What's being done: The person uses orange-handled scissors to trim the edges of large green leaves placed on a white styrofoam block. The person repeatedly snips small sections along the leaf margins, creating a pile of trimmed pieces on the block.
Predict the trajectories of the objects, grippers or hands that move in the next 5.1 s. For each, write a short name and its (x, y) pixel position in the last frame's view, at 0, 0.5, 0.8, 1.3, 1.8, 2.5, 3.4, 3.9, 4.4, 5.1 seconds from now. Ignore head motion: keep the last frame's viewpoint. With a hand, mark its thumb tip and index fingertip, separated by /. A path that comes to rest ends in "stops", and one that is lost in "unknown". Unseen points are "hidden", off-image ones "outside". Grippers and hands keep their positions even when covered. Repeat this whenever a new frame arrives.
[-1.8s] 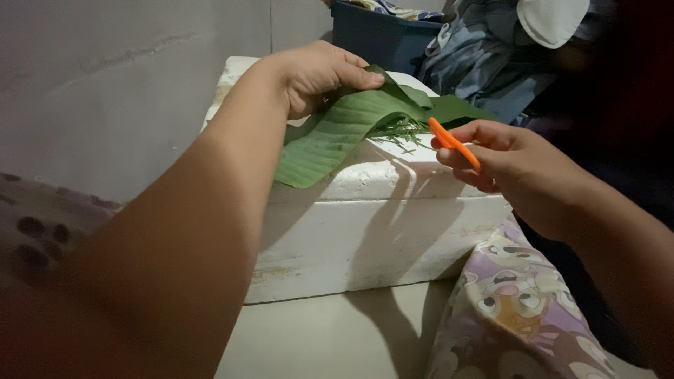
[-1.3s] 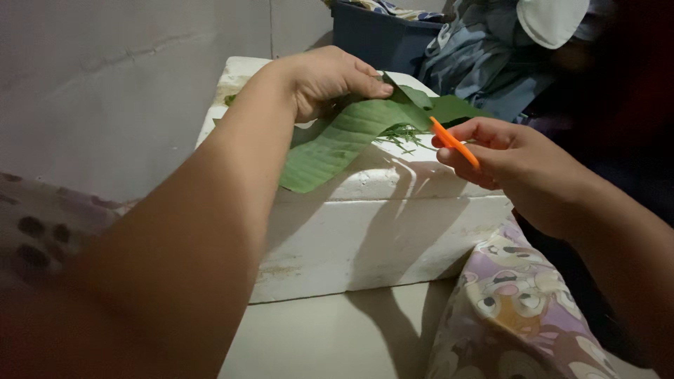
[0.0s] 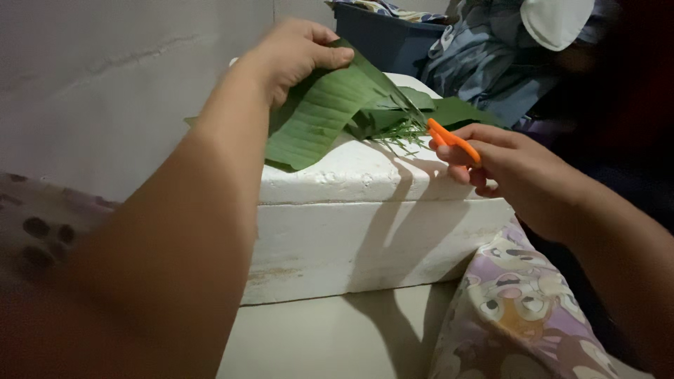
large green banana leaf piece: (324, 105) (331, 112) (332, 113) (335, 116) (339, 120) (345, 129) (356, 133) (328, 115) stops
left hand: (350, 54)/(347, 55) (359, 64)/(356, 65) (362, 66)/(360, 68) (368, 71)/(366, 72) (374, 75)/(372, 78) (376, 86)/(377, 89) (394, 98)/(396, 97) (352, 71)/(353, 69) stops

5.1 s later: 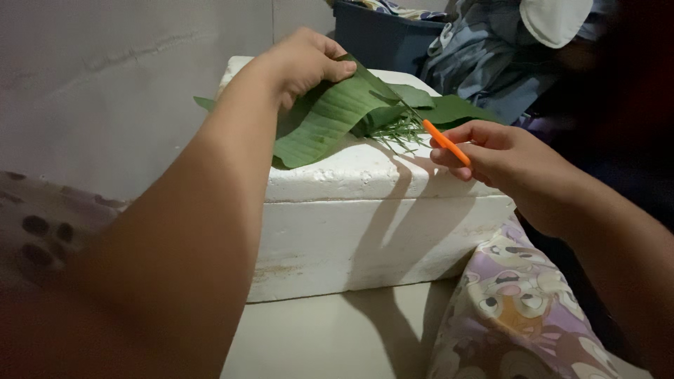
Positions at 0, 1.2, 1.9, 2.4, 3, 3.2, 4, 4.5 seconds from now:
orange-handled scissors: (430, 127) (430, 129) (433, 125) (432, 125) (429, 121) (446, 98) (439, 88) (449, 79)
large green banana leaf piece: (327, 114) (339, 122) (348, 124) (355, 130) (355, 133) (344, 122) (356, 76) (377, 61)
left hand: (354, 67)/(354, 69) (371, 78)/(370, 81) (382, 84)/(381, 85) (390, 97)/(389, 94) (388, 103)/(388, 97) (365, 83)/(357, 72) (285, 52)/(286, 57) (309, 54)/(313, 48)
right hand: (436, 150)/(435, 153) (442, 157)/(437, 156) (443, 153)/(439, 154) (437, 153)/(434, 153) (438, 144)/(436, 147) (436, 123)/(443, 135) (426, 72)/(432, 93) (435, 86)/(431, 83)

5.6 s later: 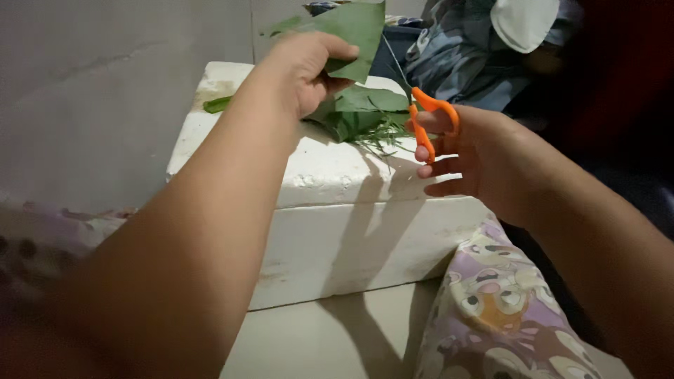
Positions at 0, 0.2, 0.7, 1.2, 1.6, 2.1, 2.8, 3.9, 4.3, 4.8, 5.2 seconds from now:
orange-handled scissors: (416, 104) (405, 108) (408, 94) (409, 95) (410, 93) (412, 95) (416, 96) (407, 100) (417, 95) (419, 94) (423, 91)
large green banana leaf piece: (348, 27) (344, 25) (323, 22) (323, 23) (326, 24) (333, 26) (341, 29) (326, 30) (349, 32) (353, 40) (362, 44)
left hand: (354, 46)/(351, 43) (348, 46)/(347, 42) (370, 41)/(367, 43) (379, 45)/(373, 45) (382, 48)/(377, 48) (382, 51)/(379, 49) (389, 56)/(385, 54) (370, 49)/(365, 51) (391, 59)/(386, 57) (398, 63)/(393, 63) (402, 71)/(402, 76)
right hand: (433, 110)/(412, 134) (420, 117)/(402, 142) (401, 113)/(401, 129) (403, 117)/(406, 128) (403, 117)/(410, 130) (406, 117)/(414, 132) (409, 120)/(412, 128) (403, 124)/(406, 129) (412, 118)/(419, 126) (411, 117)/(422, 125) (415, 113)/(422, 121)

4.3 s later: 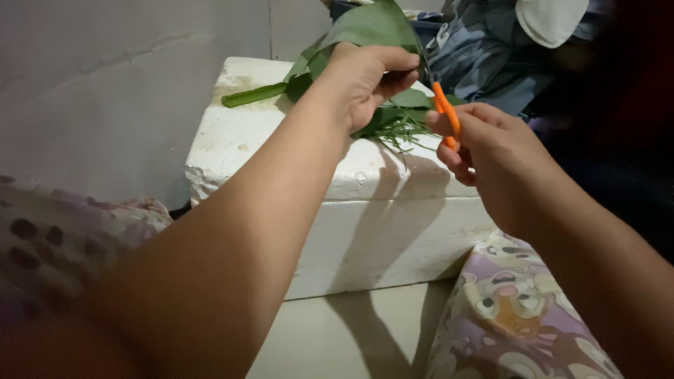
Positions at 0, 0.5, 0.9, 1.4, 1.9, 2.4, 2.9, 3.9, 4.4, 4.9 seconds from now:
orange-handled scissors: (438, 93) (441, 91) (444, 89) (438, 90) (449, 86) (453, 84) (457, 87) (446, 91) (450, 101) (411, 140)
large green banana leaf piece: (369, 28) (373, 36) (382, 40) (369, 28) (384, 35) (389, 39) (389, 54) (378, 84) (342, 84) (317, 93)
left hand: (411, 56)/(405, 53) (418, 60)/(413, 59) (423, 68)/(421, 73) (414, 62)/(410, 63) (429, 73)/(427, 77) (433, 84)/(437, 87) (446, 104)/(447, 103) (432, 135)/(438, 130) (405, 117)/(403, 118) (374, 119)/(369, 120)
right hand: (432, 116)/(439, 124) (431, 114)/(441, 123) (435, 111)/(441, 119) (435, 113)/(441, 129) (438, 102)/(447, 125) (444, 102)/(447, 121) (447, 102)/(458, 124) (440, 105)/(449, 124) (453, 100)/(450, 113) (407, 154)/(422, 181)

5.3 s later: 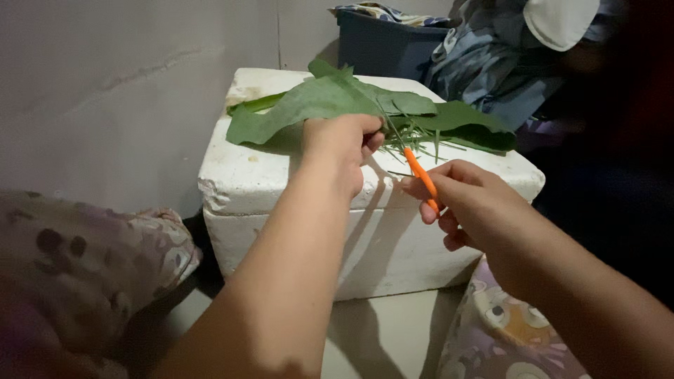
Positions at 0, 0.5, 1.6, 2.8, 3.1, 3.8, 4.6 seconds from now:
orange-handled scissors: (411, 158) (409, 158) (413, 155) (411, 154) (407, 151) (412, 148) (422, 143)
large green banana leaf piece: (319, 100) (318, 103) (323, 103) (320, 99) (320, 100) (329, 99) (343, 97)
left hand: (376, 119)/(370, 118) (375, 118)/(366, 117) (381, 119)/(379, 117) (370, 112)/(363, 107) (370, 113)/(365, 111) (385, 115)/(382, 115) (397, 121)/(397, 120)
right hand: (405, 176)/(425, 197) (403, 175)/(422, 196) (408, 176)/(424, 193) (407, 172)/(421, 196) (405, 171)/(420, 193) (406, 167)/(418, 186) (420, 163)/(428, 180)

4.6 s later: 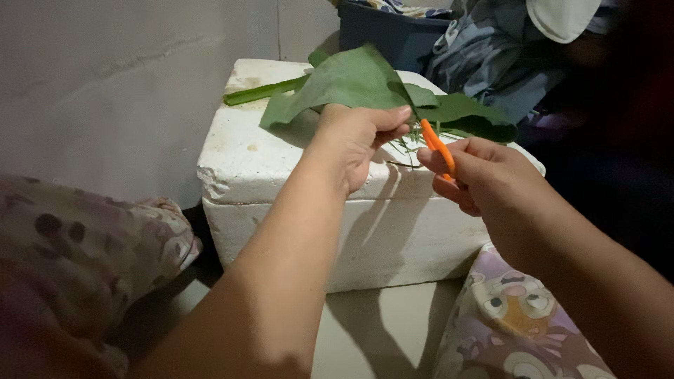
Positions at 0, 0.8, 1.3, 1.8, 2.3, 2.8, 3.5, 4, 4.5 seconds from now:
orange-handled scissors: (428, 130) (433, 125) (435, 115) (436, 110) (435, 102) (428, 104) (397, 108) (403, 119) (406, 123)
large green banana leaf piece: (348, 82) (354, 84) (359, 87) (363, 90) (363, 95) (360, 92) (317, 72) (319, 80) (320, 82)
left hand: (403, 108)/(403, 107) (414, 121)/(412, 122) (420, 125)/(418, 129) (419, 136)/(420, 137) (426, 144)/(424, 136) (415, 136)/(413, 126) (360, 81)/(352, 81) (365, 86)/(353, 83) (369, 87)/(362, 90)
right hand: (426, 150)/(433, 168) (431, 146)/(438, 159) (433, 135)/(437, 148) (435, 127)/(446, 144) (431, 115)/(447, 134) (426, 118)/(444, 139) (405, 129)/(405, 148) (402, 140)/(422, 164) (408, 148)/(422, 164)

